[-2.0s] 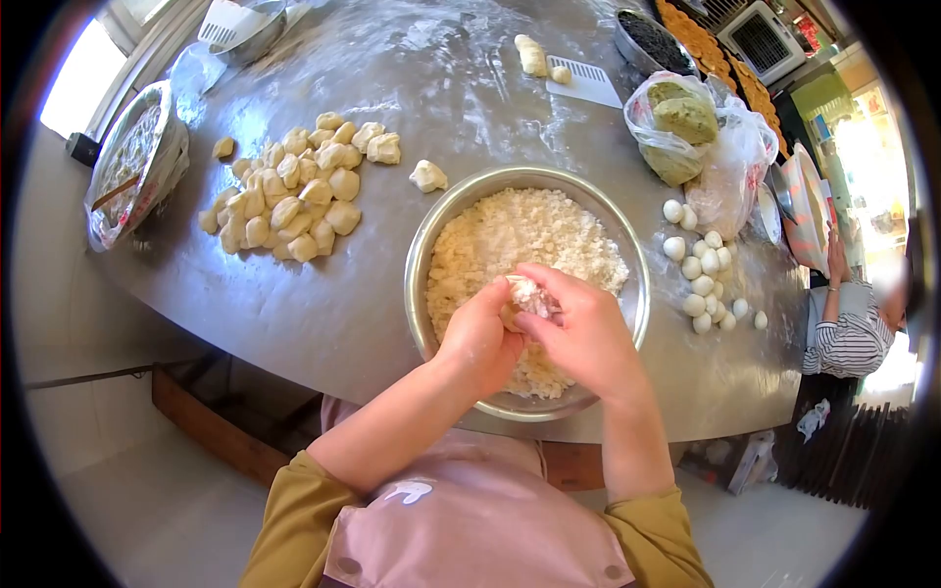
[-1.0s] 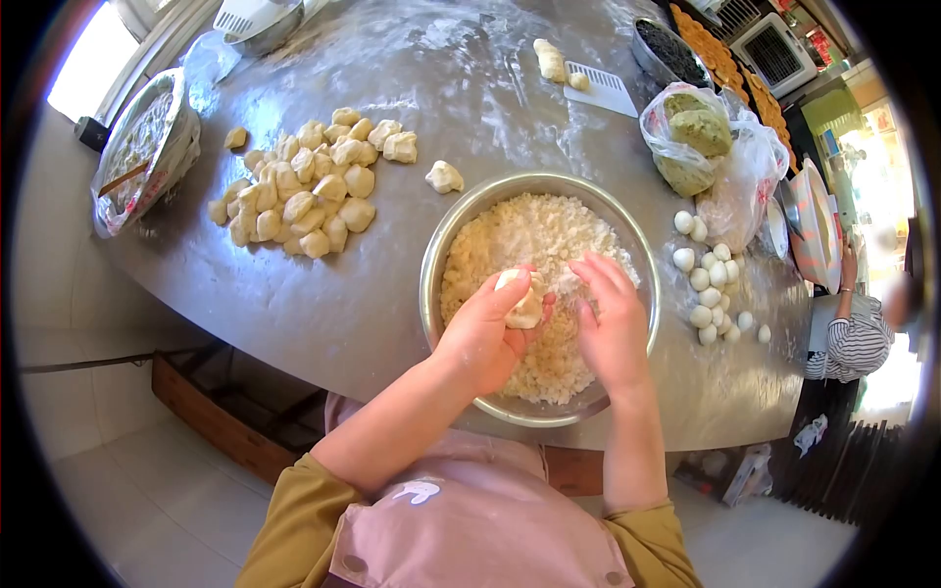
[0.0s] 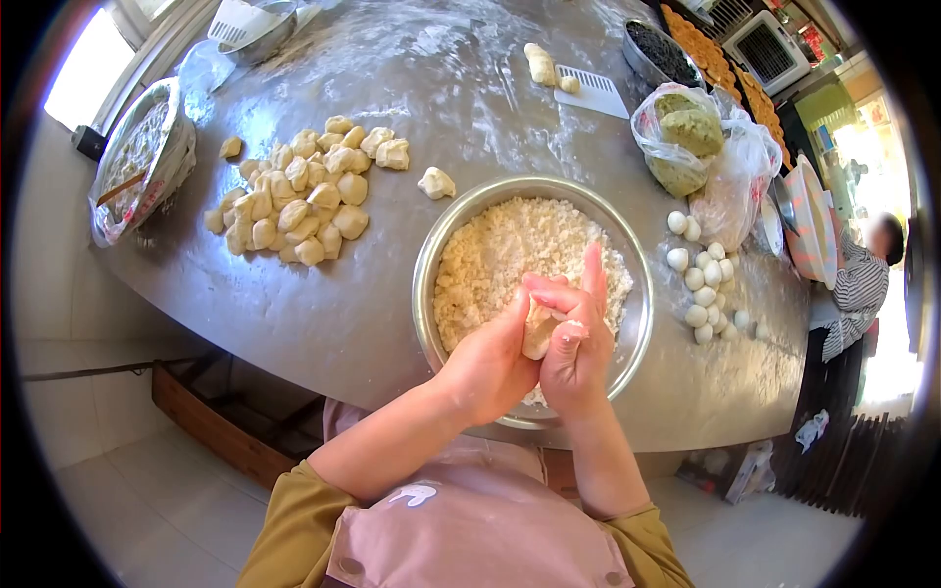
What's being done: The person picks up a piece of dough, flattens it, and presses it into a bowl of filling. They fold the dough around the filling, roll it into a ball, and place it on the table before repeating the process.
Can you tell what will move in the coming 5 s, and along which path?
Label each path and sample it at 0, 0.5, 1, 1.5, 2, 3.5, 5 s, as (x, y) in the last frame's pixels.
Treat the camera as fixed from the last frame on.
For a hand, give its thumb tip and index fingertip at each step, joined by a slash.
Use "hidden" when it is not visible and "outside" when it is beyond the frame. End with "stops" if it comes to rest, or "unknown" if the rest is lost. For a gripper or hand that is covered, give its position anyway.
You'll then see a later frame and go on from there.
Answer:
pale dough piece: (540, 326) (576, 309) (574, 314) (570, 321) (521, 319) (526, 338) hidden
left hand: (550, 313)/(568, 287) (558, 317)/(565, 277) (535, 382)/(553, 261) (558, 311)/(580, 280) (467, 275)/(529, 252) (482, 301)/(552, 291) (246, 252)/(228, 216)
right hand: (563, 324)/(542, 294) (624, 277)/(587, 262) (584, 287)/(544, 297) (650, 306)/(614, 214) (541, 330)/(546, 292) (538, 330)/(524, 307) (607, 295)/(599, 285)

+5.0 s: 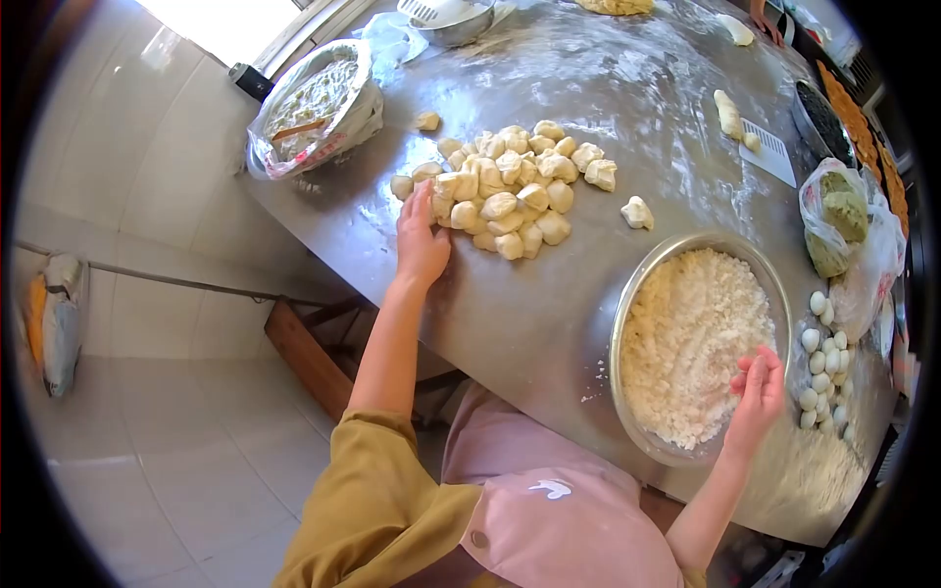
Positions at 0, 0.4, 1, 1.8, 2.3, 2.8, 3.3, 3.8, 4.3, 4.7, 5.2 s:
pale dough piece: (438, 210) (508, 290) (532, 318) (563, 355) (625, 376) (656, 364) (700, 369) (693, 353) (706, 375) (719, 376) (736, 389)
left hand: (437, 227)/(426, 187) (500, 301)/(502, 277) (576, 335)/(579, 318) (559, 367)/(563, 336) (631, 354)/(649, 343) (664, 342)/(673, 331) (696, 346)/(708, 343) (694, 329)/(706, 328) (713, 366)/(722, 349) (720, 374)/(734, 355) (724, 380)/(733, 366)
right hand: (761, 359)/(756, 348) (754, 357)/(752, 345) (733, 359)/(734, 351) (644, 391)/(644, 357) (646, 392)/(657, 370) (668, 405)/(672, 389) (714, 386)/(724, 357) (729, 371)/(740, 343) (683, 391)/(721, 345) (728, 382)/(728, 356) (792, 392)/(761, 323)

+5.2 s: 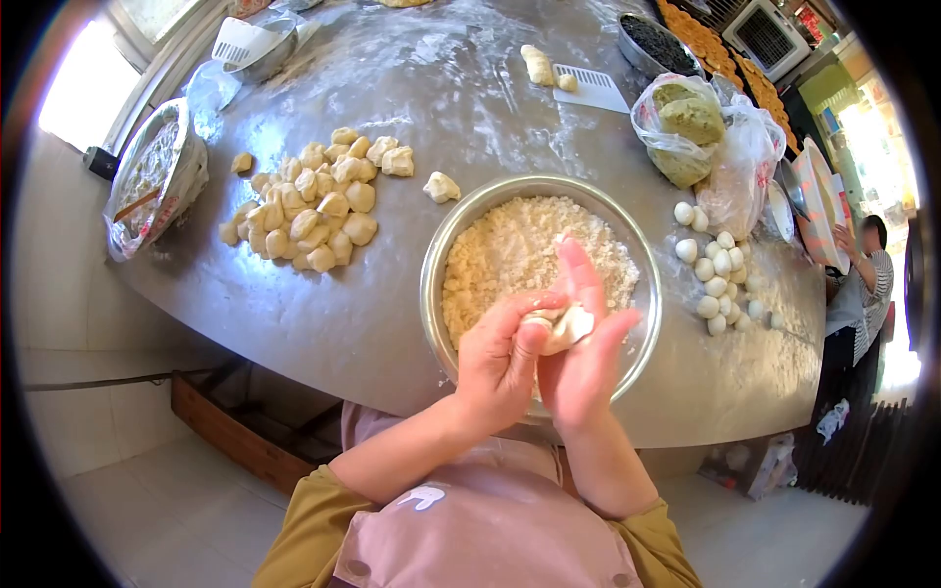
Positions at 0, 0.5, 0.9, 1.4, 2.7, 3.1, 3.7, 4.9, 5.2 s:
pale dough piece: (560, 328) (553, 338) hidden hidden (487, 371) (518, 317) (727, 282) hidden hidden
left hand: (537, 323)/(555, 304) (480, 363)/(511, 256) (586, 443)/(597, 315) (546, 414)/(581, 335) (443, 277)/(468, 348) (405, 276)/(505, 258) (410, 308)/(466, 270) (368, 354)/(351, 330) (395, 323)/(388, 320)
right hand: (628, 311)/(576, 249) (553, 310)/(549, 290) (523, 337)/(582, 254) (535, 327)/(568, 244) (566, 335)/(556, 329) (522, 328)/(515, 310) (750, 298)/(715, 285) (545, 333)/(551, 312) (547, 341)/(548, 317)

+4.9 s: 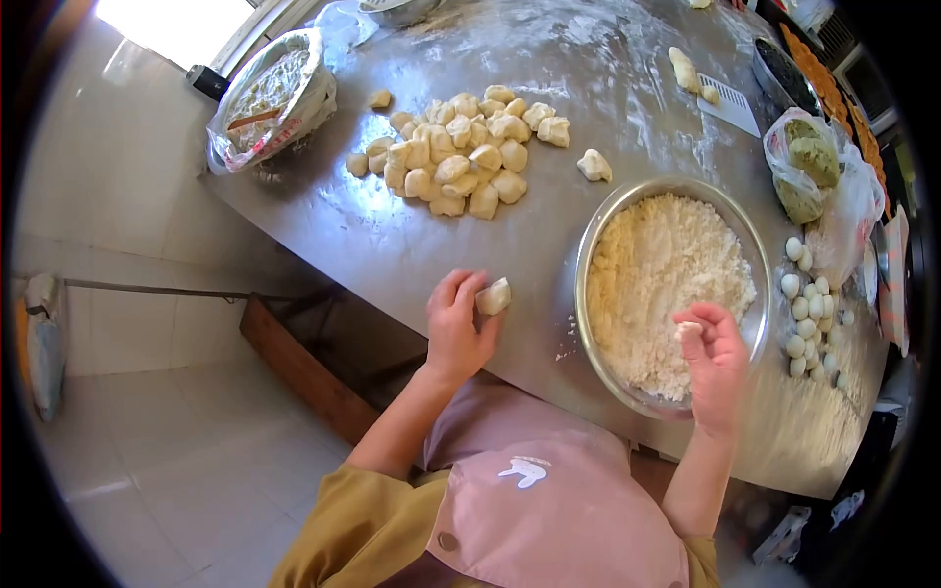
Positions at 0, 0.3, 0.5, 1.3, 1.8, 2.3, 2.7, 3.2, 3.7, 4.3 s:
pale dough piece: (493, 297) hidden hidden hidden (498, 332) (570, 318) (650, 308) (669, 298) (669, 294) (685, 304)
small dough scrap: (687, 331) (684, 334) (610, 368) hidden hidden hidden hidden hidden hidden hidden
clump of white crumbly filling: hidden hidden hidden hidden hidden hidden (699, 315) (680, 286) hidden hidden
left hand: (498, 313)/(488, 285) (532, 287)/(527, 283) (530, 306)/(537, 301) (527, 323)/(518, 270) (501, 341)/(492, 312) (573, 299)/(587, 287) (649, 277)/(660, 282) (655, 270)/(677, 274) (658, 268)/(676, 266) (685, 275)/(697, 274)
right hand: (688, 327)/(693, 309) (695, 334)/(698, 312) (619, 378)/(620, 359) (755, 371)/(760, 361) (644, 288)/(657, 249) (628, 360)/(629, 345) (691, 325)/(689, 318) (686, 306)/(689, 278) (691, 298)/(695, 281) (659, 338)/(710, 260)

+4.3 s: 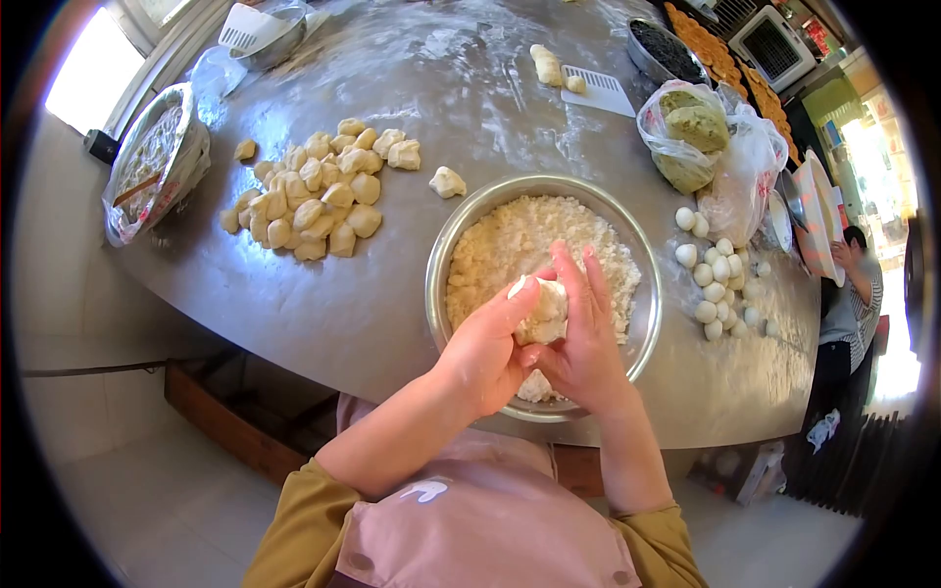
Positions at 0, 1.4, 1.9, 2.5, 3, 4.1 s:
pale dough piece: (540, 310) (567, 310) (559, 301) (507, 321) (517, 333) (532, 333)
left hand: (531, 282)/(551, 276) (556, 321)/(576, 276) (530, 310)/(558, 251) (453, 248)/(509, 288) (502, 289)/(548, 316) (531, 322)/(560, 263)
right hand: (515, 350)/(560, 260) (609, 307)/(568, 248) (544, 314)/(563, 245) (555, 329)/(552, 255) (549, 338)/(524, 306) (590, 326)/(521, 304)

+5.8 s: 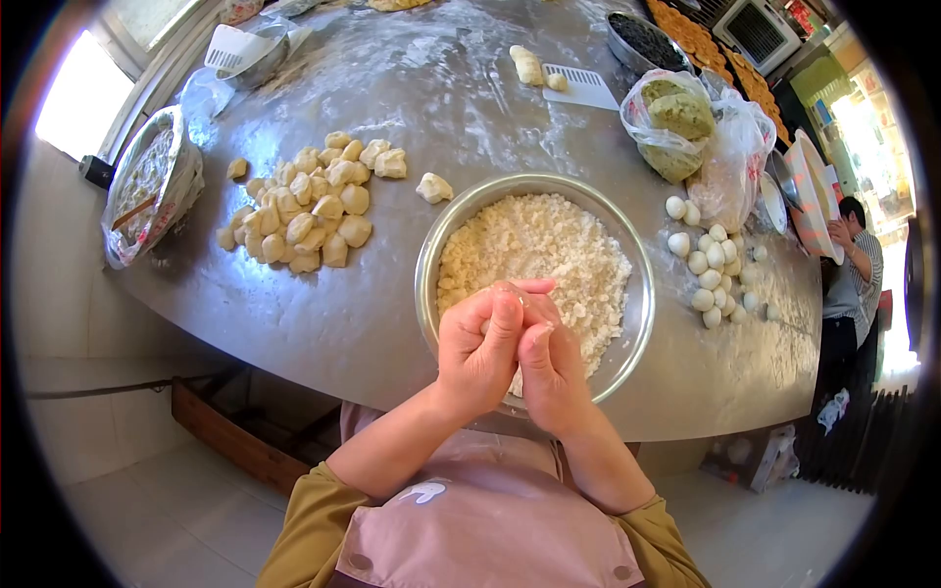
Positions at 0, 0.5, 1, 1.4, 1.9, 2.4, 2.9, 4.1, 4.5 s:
pale dough piece: (556, 313) (589, 304) (615, 297) (717, 328) (738, 313) hidden hidden hidden hidden
pale dough piece: hidden hidden hidden hidden hidden (269, 249) (387, 317) (384, 333) (496, 316)
clump of white crumbly filling: hidden hidden hidden hidden hidden hidden hidden (550, 355) (563, 304)
left hand: (507, 301)/(543, 329) (508, 297)/(542, 327) (463, 293)/(491, 284) (359, 292)/(375, 280) (319, 282)/(322, 270) (288, 259)/(253, 242) (381, 329)/(384, 303) (385, 325)/(379, 315) (495, 289)/(512, 290)
right hand: (529, 331)/(500, 294) (533, 317)/(499, 303) (637, 288)/(604, 281) (734, 327)/(716, 317) (719, 293)/(706, 284) (630, 274)/(624, 268) (622, 275)/(617, 268) (550, 362)/(558, 351) (556, 320)/(559, 297)

